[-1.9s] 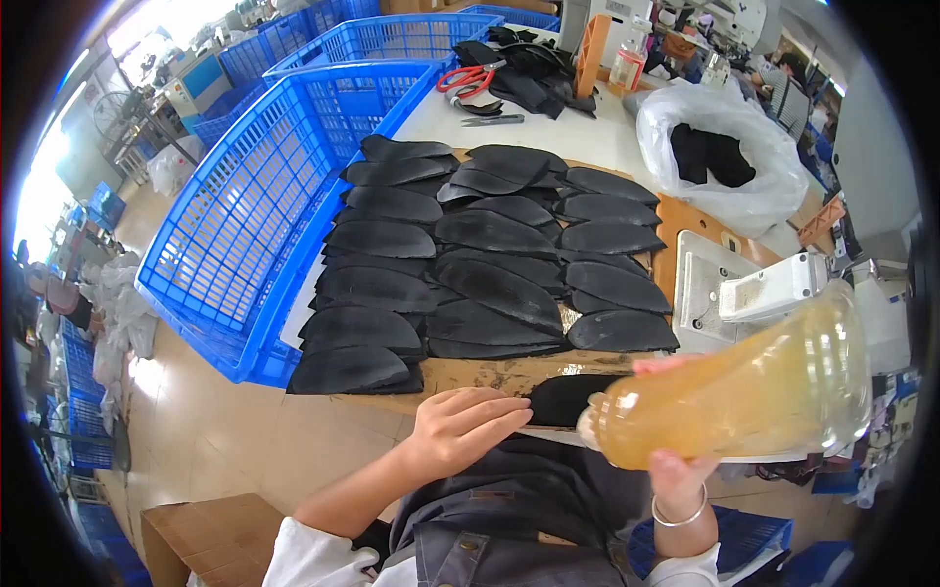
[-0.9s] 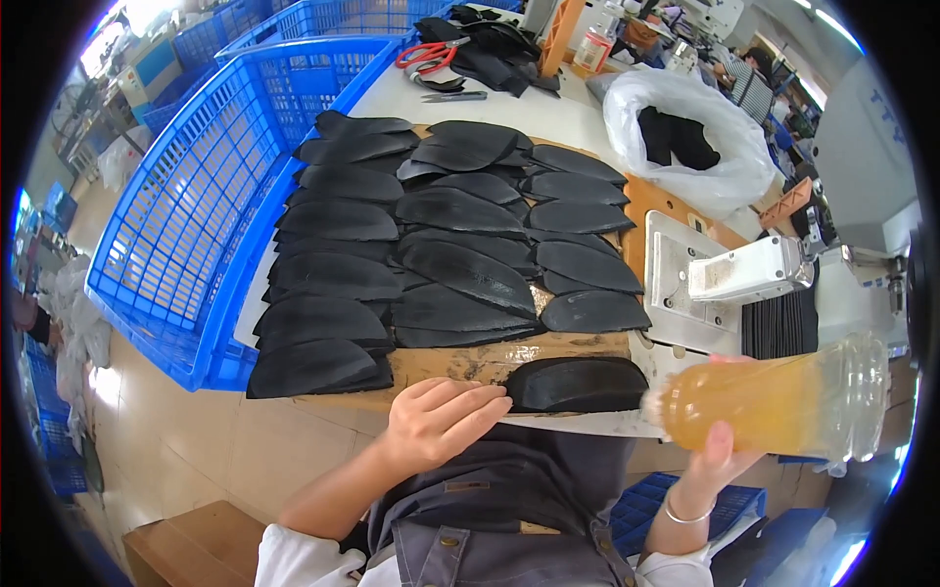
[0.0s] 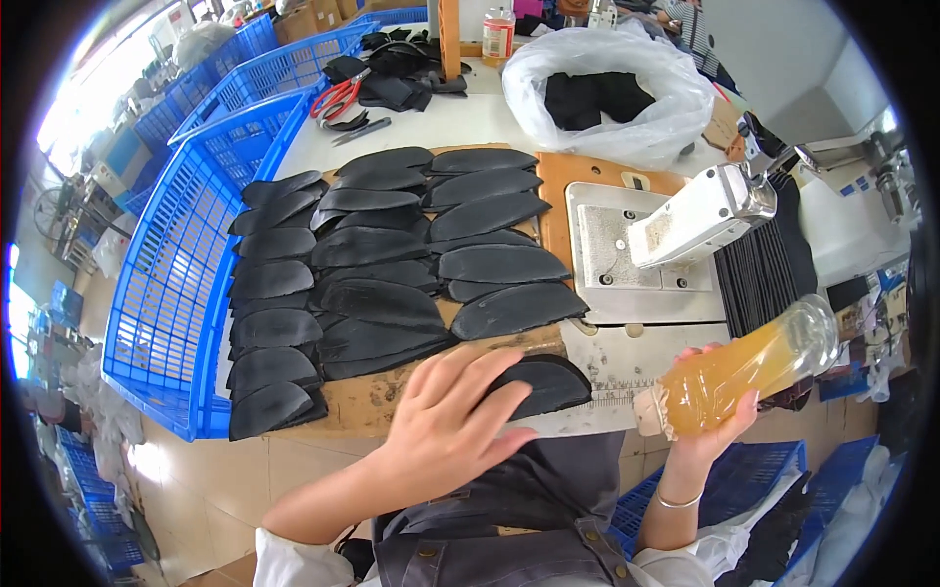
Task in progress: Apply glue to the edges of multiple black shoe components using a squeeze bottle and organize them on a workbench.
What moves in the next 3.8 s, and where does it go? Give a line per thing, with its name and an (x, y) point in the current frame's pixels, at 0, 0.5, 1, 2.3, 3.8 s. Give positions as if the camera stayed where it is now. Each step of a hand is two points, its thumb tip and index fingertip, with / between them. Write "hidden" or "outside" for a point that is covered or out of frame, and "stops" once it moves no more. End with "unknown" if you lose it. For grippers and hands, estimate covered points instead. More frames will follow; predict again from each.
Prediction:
clear squeeze bottle of amber glue: (739, 376) (710, 370) (704, 372) (692, 362) (537, 341)
black curved shoe piece: (540, 384) (540, 384) (535, 387) (493, 162) (480, 163)
left hand: (514, 429)/(511, 398) (550, 409)/(554, 361) (554, 421)/(555, 379) (507, 151)/(494, 150) (431, 422)/(423, 410)
right hand: (757, 392)/(728, 342) (732, 388)/(697, 340) (726, 390)/(688, 343) (727, 370)/(682, 333) (442, 435)/(448, 351)

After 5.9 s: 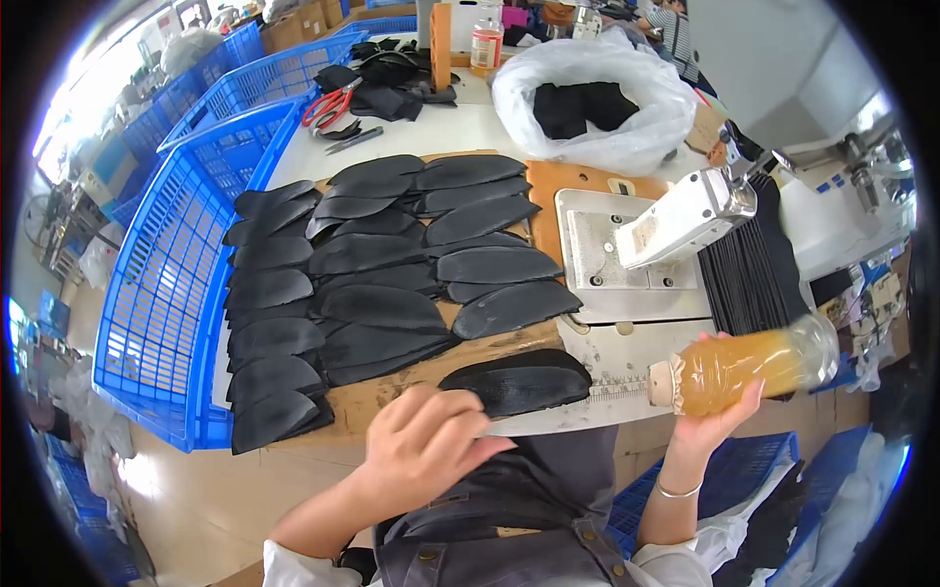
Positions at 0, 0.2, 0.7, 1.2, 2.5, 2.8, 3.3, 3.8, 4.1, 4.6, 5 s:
clear squeeze bottle of amber glue: (743, 368) (711, 357) (700, 359) (664, 373) (670, 368) (708, 361) (584, 368) (644, 355) (714, 377) (676, 408) (740, 378)
black curved shoe piece: (517, 383) (517, 383) (556, 370) (551, 369) (502, 208) (482, 209) stops
left hand: (495, 438)/(479, 422) (558, 426)/(555, 397) (547, 397)/(538, 379) (547, 390)/(539, 380) (515, 219)/(497, 194) (438, 322)/(427, 310) (429, 432)/(435, 415) (437, 426)/(439, 416) (431, 430)/(436, 416) (432, 427)/(427, 420) (515, 435)/(506, 410)
right hand: (751, 379)/(735, 338) (735, 369)/(704, 329) (724, 388)/(682, 330) (693, 413)/(631, 351) (711, 394)/(642, 351) (732, 408)/(685, 331) (460, 455)/(480, 343) (534, 405)/(576, 326) (633, 409)/(689, 324) (572, 428)/(616, 354) (746, 399)/(734, 345)

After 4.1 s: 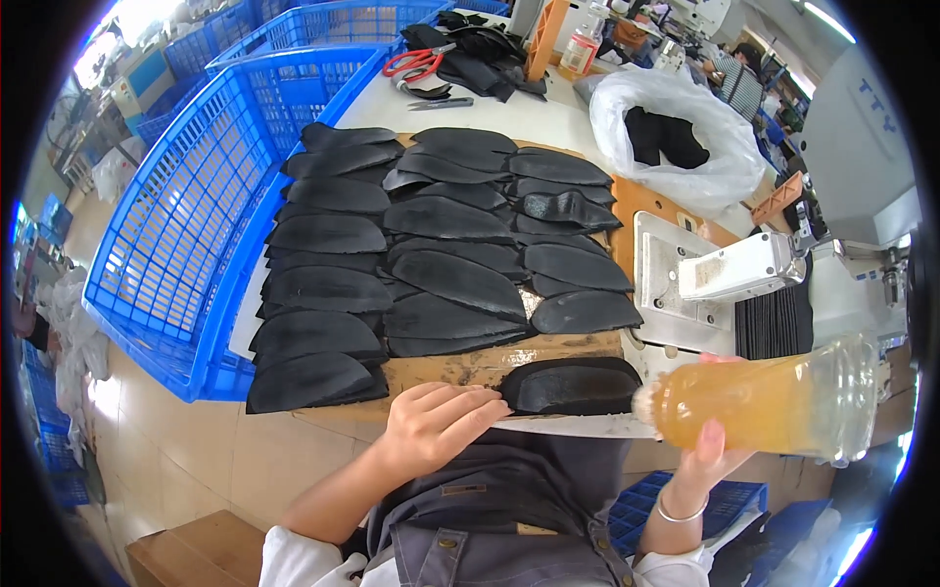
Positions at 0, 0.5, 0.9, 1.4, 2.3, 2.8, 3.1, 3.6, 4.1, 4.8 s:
clear squeeze bottle of amber glue: (758, 404) (721, 426) (757, 414) (732, 403) (720, 399) (744, 395) (723, 373) (609, 404) (755, 388) (727, 415)
black curved shoe piece: (570, 386) (570, 386) (570, 386) (601, 381) (569, 248) stops
left hand: (485, 417)/(497, 404) (485, 414)/(486, 406) (570, 433)/(576, 408) (603, 400)/(608, 391) (590, 259)/(575, 238) (526, 358)/(523, 340) (500, 416)/(499, 400) (489, 423)/(487, 406) (502, 415)/(494, 406) (497, 410)/(490, 403)
right hand: (695, 421)/(741, 357) (632, 432)/(679, 372) (761, 433)/(756, 385) (753, 429)/(728, 375) (742, 427)/(705, 378) (752, 430)/(723, 361) (660, 443)/(694, 322) (545, 429)/(600, 333) (660, 411)/(723, 357) (635, 425)/(677, 363)

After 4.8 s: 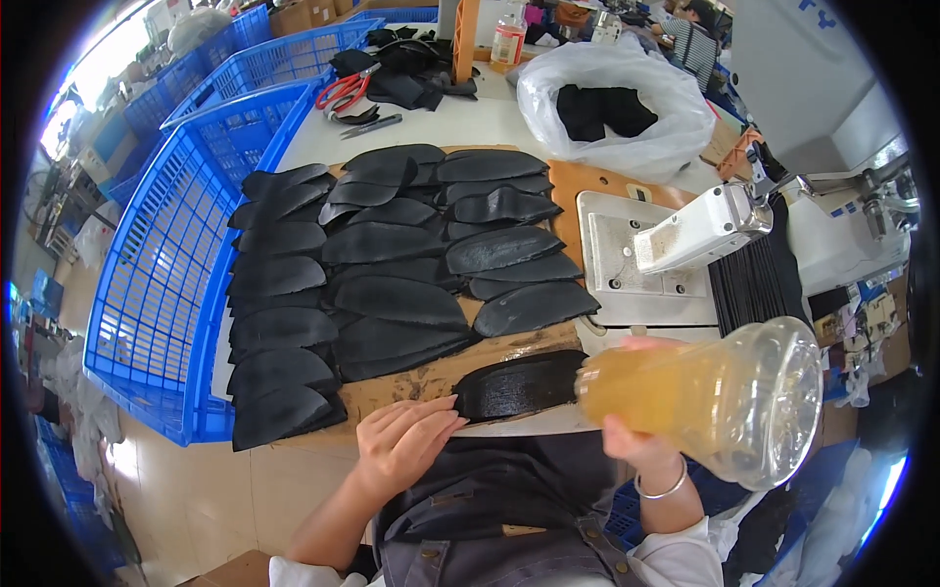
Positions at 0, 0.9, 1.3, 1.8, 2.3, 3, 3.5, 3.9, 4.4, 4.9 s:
clear squeeze bottle of amber glue: (702, 396) (724, 373) (720, 380) (768, 412) (702, 374) (684, 373) (695, 379) (719, 378) (598, 372) (663, 341)
black curved shoe piece: (520, 384) (520, 384) (520, 384) (571, 377) (551, 381) (471, 265) (548, 281) (516, 301) stops
left hand: (459, 419)/(447, 414) (563, 399)/(567, 357) (576, 404)/(582, 368) (577, 388)/(575, 379) (552, 373)/(549, 364) (487, 262)/(483, 259) (546, 297)/(530, 280) (486, 392)/(481, 367) (452, 434)/(449, 414) (451, 431)/(458, 413)
right hand: (599, 420)/(637, 348) (743, 396)/(716, 345) (741, 400)/(712, 352) (779, 421)/(769, 385) (747, 404)/(696, 345) (718, 404)/(661, 349) (734, 403)/(677, 354) (739, 410)/(697, 339) (478, 456)/(506, 325) (571, 381)/(613, 306)

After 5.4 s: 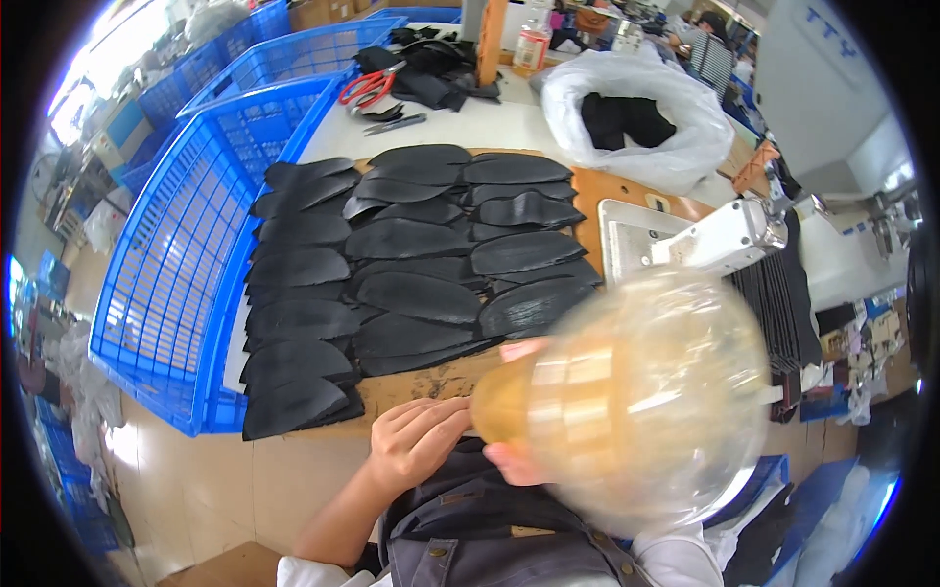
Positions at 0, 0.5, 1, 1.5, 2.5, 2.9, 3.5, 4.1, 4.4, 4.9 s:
clear squeeze bottle of amber glue: (624, 399) (764, 373) (727, 382) (715, 380) (701, 385) (702, 388) (690, 382) (694, 375) (684, 370) (683, 369)
black curved shoe piece: (539, 389) (539, 389) (539, 389) (580, 388) (591, 387) (588, 382) (592, 390) (597, 388) (553, 387) (566, 382)
left hand: (465, 425)/(471, 413) (481, 428)/(474, 408) (597, 409)/(606, 362) (599, 403)/(613, 371) (599, 413)/(602, 385) (601, 412)/(615, 387) (595, 411)/(602, 389) (601, 412)/(599, 394) (602, 405)/(606, 373) (585, 393)/(571, 389)
right hand: (545, 447)/(592, 341) (722, 387)/(744, 346) (749, 399)/(720, 354) (740, 398)/(702, 355) (736, 403)/(685, 359) (734, 405)/(684, 362) (724, 396)/(668, 357) (722, 392)/(663, 355) (717, 387)/(656, 351) (726, 376)/(666, 342)

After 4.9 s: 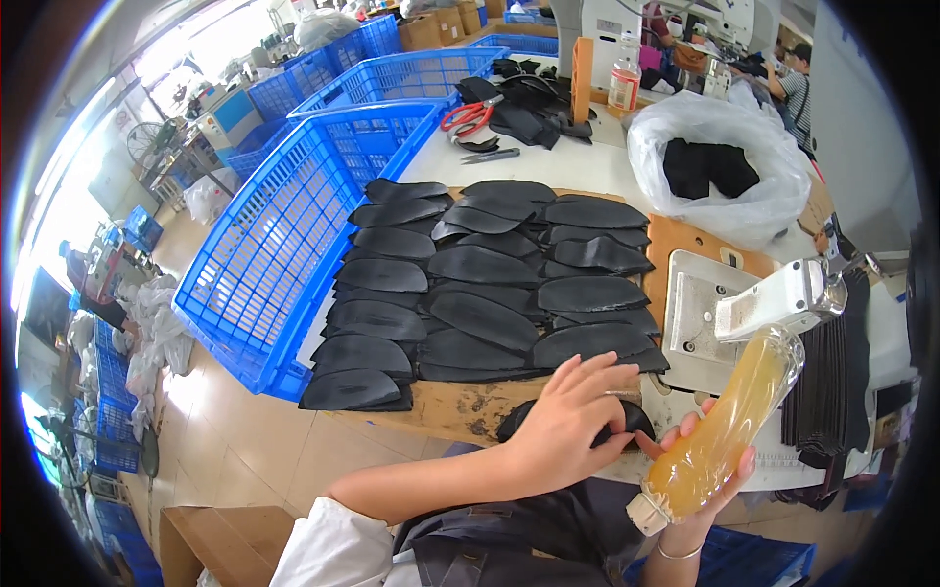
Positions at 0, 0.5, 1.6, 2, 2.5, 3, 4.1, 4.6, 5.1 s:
clear squeeze bottle of amber glue: (720, 433) (722, 429) (723, 421) (605, 445) (762, 427) (587, 497) (767, 458) (718, 443) (730, 439)
black curved shoe piece: (602, 421) (314, 185) (401, 228) stops
black curved shoe piece: hidden (560, 423) (560, 423) (560, 423) (560, 423) hidden (650, 425) (582, 391) (367, 172)
left hand: (619, 436)/(605, 429) (314, 179)/(306, 188) (497, 439)/(508, 418) (503, 447)/(513, 433) (504, 442)/(510, 434) (499, 441)/(504, 432) (615, 463)/(629, 428) (571, 392)/(552, 377) (378, 160)/(365, 161)
right hand: (759, 448)/(710, 402) (758, 447)/(712, 402) (665, 479)/(704, 380) (495, 458)/(533, 382) (680, 450)/(738, 406) (572, 464)/(596, 385) (787, 481)/(767, 423) (744, 471)/(705, 416) (760, 462)/(727, 406)

